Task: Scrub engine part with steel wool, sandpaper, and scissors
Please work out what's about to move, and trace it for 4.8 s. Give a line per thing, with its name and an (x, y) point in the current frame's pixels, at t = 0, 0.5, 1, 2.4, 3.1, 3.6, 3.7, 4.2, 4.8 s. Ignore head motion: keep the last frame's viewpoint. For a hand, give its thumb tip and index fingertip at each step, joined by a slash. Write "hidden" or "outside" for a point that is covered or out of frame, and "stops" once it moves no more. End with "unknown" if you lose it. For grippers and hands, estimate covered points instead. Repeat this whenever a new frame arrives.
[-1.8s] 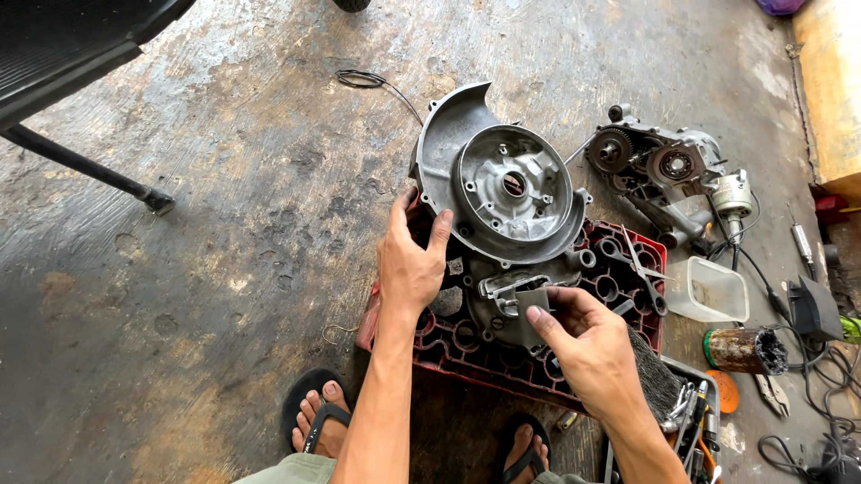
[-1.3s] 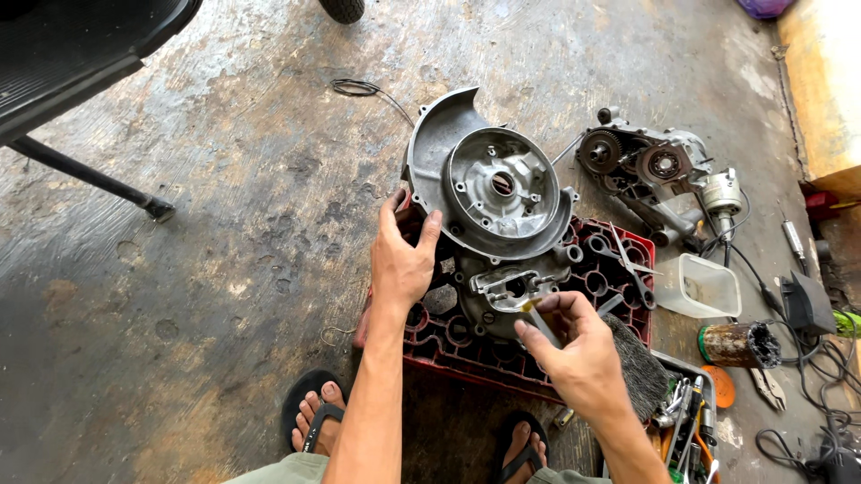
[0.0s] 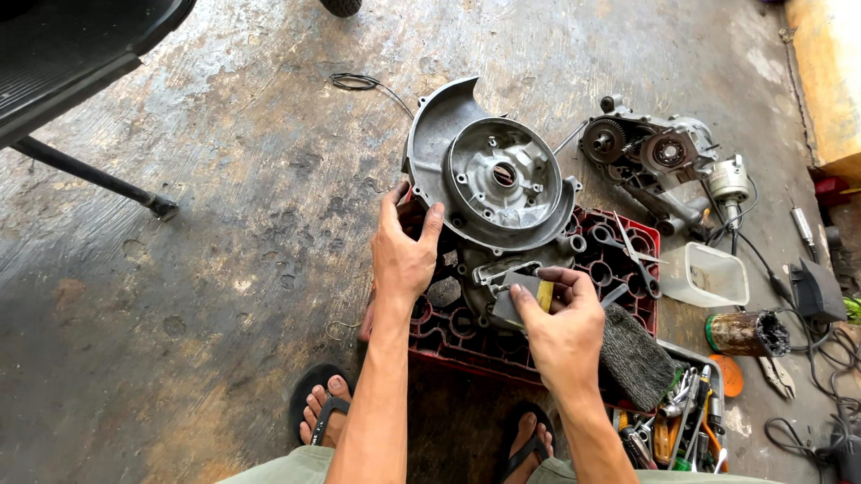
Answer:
grey sandpaper piece with yellow backing: (522, 297) (520, 291) (518, 296) (515, 308) (504, 310) (515, 267) (513, 264) (515, 273) (505, 259)
right hand: (515, 292)/(539, 274) (514, 282)/(527, 265) (509, 294)/(523, 275) (513, 291)/(520, 275) (511, 297)/(521, 288) (508, 279)/(497, 264) (502, 278)/(492, 266) (507, 282)/(488, 273) (488, 277)/(490, 277)

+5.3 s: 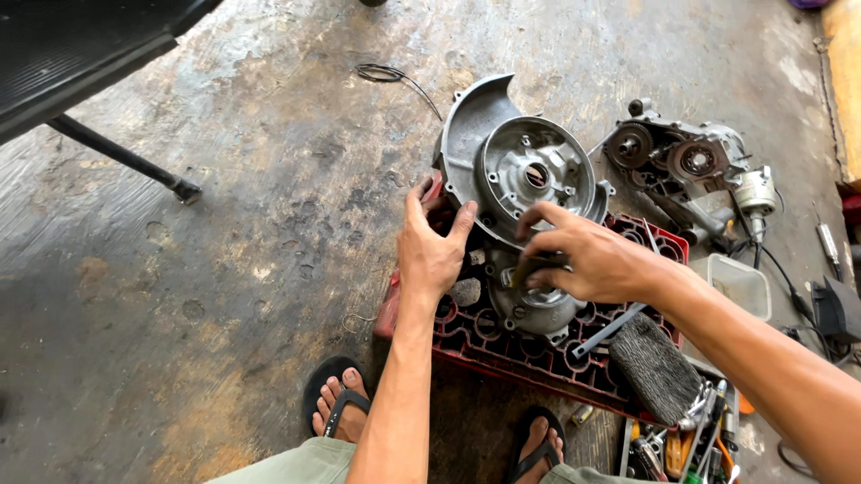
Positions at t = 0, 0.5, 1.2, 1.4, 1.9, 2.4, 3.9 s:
left hand: (473, 201)/(427, 179) (471, 203)/(425, 181) (472, 207)/(426, 182) (471, 206)/(424, 182) (471, 206)/(424, 181) (473, 208)/(425, 183) (494, 247)/(491, 248)
right hand: (529, 284)/(524, 266) (541, 268)/(513, 279) (536, 264)/(509, 286) (527, 272)/(514, 291) (535, 248)/(513, 268) (533, 254)/(517, 262) (527, 278)/(512, 263)

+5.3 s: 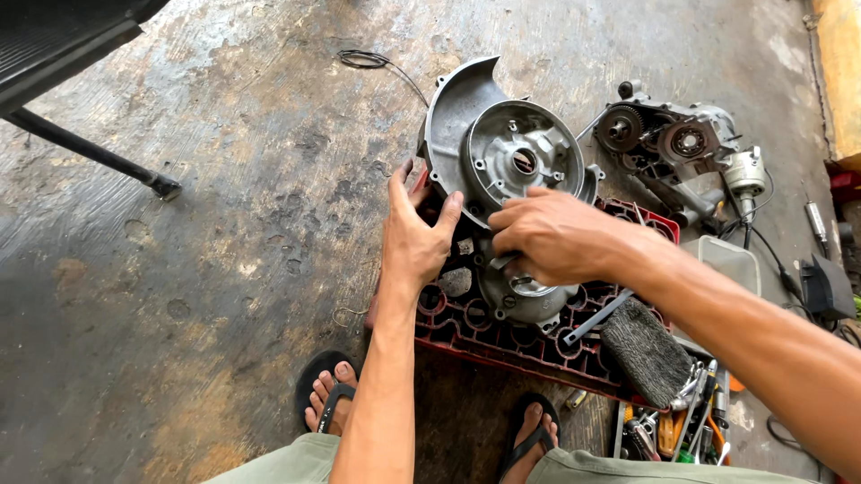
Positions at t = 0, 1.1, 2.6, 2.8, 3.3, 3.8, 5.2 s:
grey sandpaper piece with yellow backing: (506, 259) (550, 274) (537, 270) (538, 273) (549, 263) (554, 260) (518, 244)
left hand: (459, 193)/(409, 157) (457, 194)/(407, 159) (455, 192)/(403, 158) (457, 192)/(405, 158) (456, 193)/(404, 160) (480, 216)/(479, 200) (496, 245)/(501, 240)
right hand: (505, 267)/(500, 264) (546, 280)/(527, 264) (532, 273)/(516, 266) (530, 270)/(513, 267) (546, 265)/(526, 256) (547, 264)/(556, 262) (540, 273)/(521, 272)

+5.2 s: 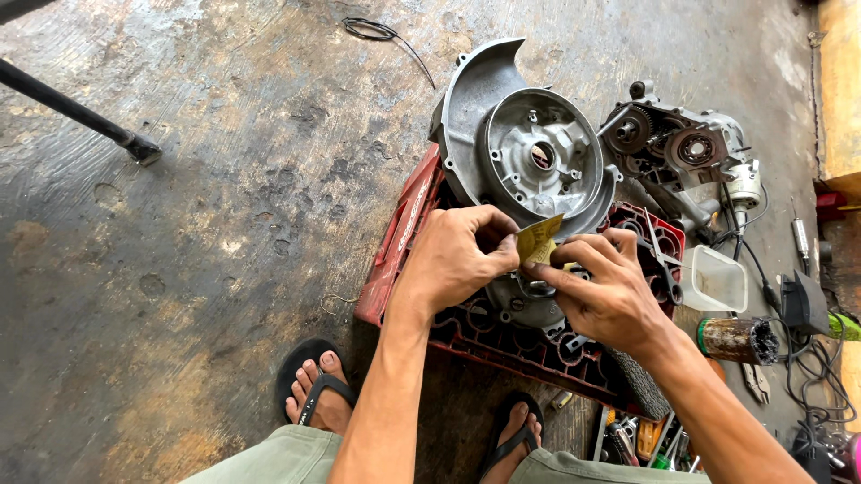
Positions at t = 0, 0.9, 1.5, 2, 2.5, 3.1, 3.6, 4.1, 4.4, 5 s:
grey sandpaper piece with yellow backing: (537, 242) (518, 243) (523, 252) (518, 255) (514, 256) (511, 256) (521, 257) (516, 254) (519, 252) (542, 248)
left hand: (513, 241)/(519, 236) (496, 246)/(487, 259) (510, 258)/(490, 276) (502, 263)/(479, 279) (486, 245)/(470, 262) (480, 254)/(464, 269) (509, 227)/(466, 237) (502, 168)/(435, 110) (503, 172)/(434, 111) (497, 174)/(437, 116)
right hand: (556, 274)/(537, 273) (556, 271)/(535, 278) (562, 270)/(540, 277) (556, 277)/(533, 279) (555, 280)/(526, 283) (551, 276)/(518, 277) (553, 280)/(518, 279) (541, 279)/(506, 275) (544, 279)/(508, 277) (566, 282)/(538, 275)

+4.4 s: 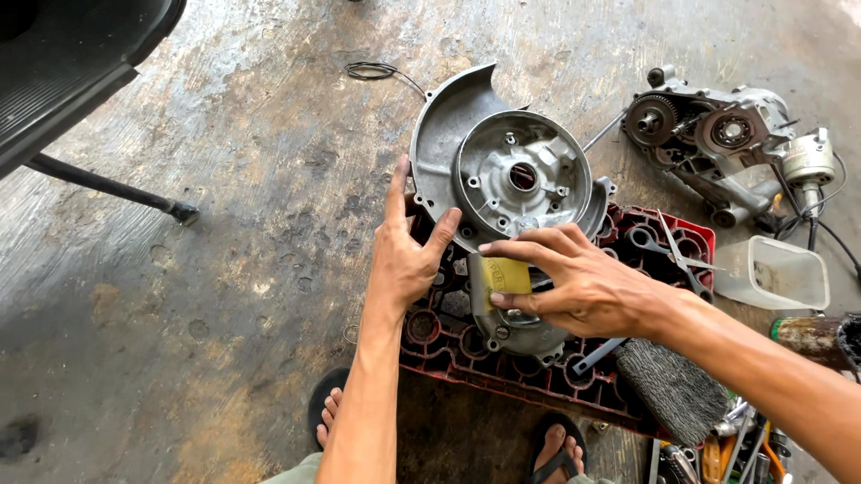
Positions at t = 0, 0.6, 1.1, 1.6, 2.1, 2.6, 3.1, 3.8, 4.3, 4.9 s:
grey sandpaper piece with yellow backing: (500, 280) (527, 273) (524, 279) (515, 279) (596, 262) (553, 320) (542, 338) (552, 325) (543, 322) (514, 330)
left hand: (461, 208)/(399, 155) (455, 211)/(403, 159) (457, 214)/(403, 161) (453, 210)/(404, 156) (452, 215)/(400, 155) (451, 218)/(401, 163) stops
right hand: (531, 305)/(488, 307) (556, 306)/(525, 301) (563, 299)/(526, 313) (558, 296)/(516, 307) (623, 305)/(588, 297) (522, 354)/(531, 327) (502, 355)/(507, 332) (525, 352)/(525, 321) (512, 346)/(519, 321) (472, 347)/(481, 333)

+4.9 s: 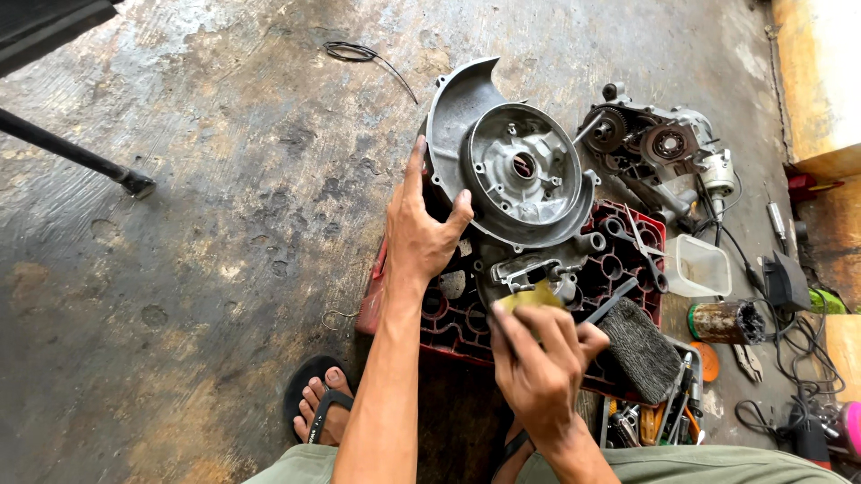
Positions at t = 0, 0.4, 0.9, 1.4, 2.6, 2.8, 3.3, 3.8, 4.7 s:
grey sandpaper piece with yellow backing: (530, 300) (566, 290) (563, 298) (547, 298) (568, 294) (569, 296) (593, 278) (582, 284) (591, 278)
right hand: (488, 318)/(500, 303) (531, 307)/(537, 300) (531, 324)/(540, 297) (517, 321)/(520, 297) (544, 319)/(553, 297) (549, 326)/(561, 304) (560, 311)/(574, 285) (563, 308)/(565, 284) (578, 302)/(576, 279)

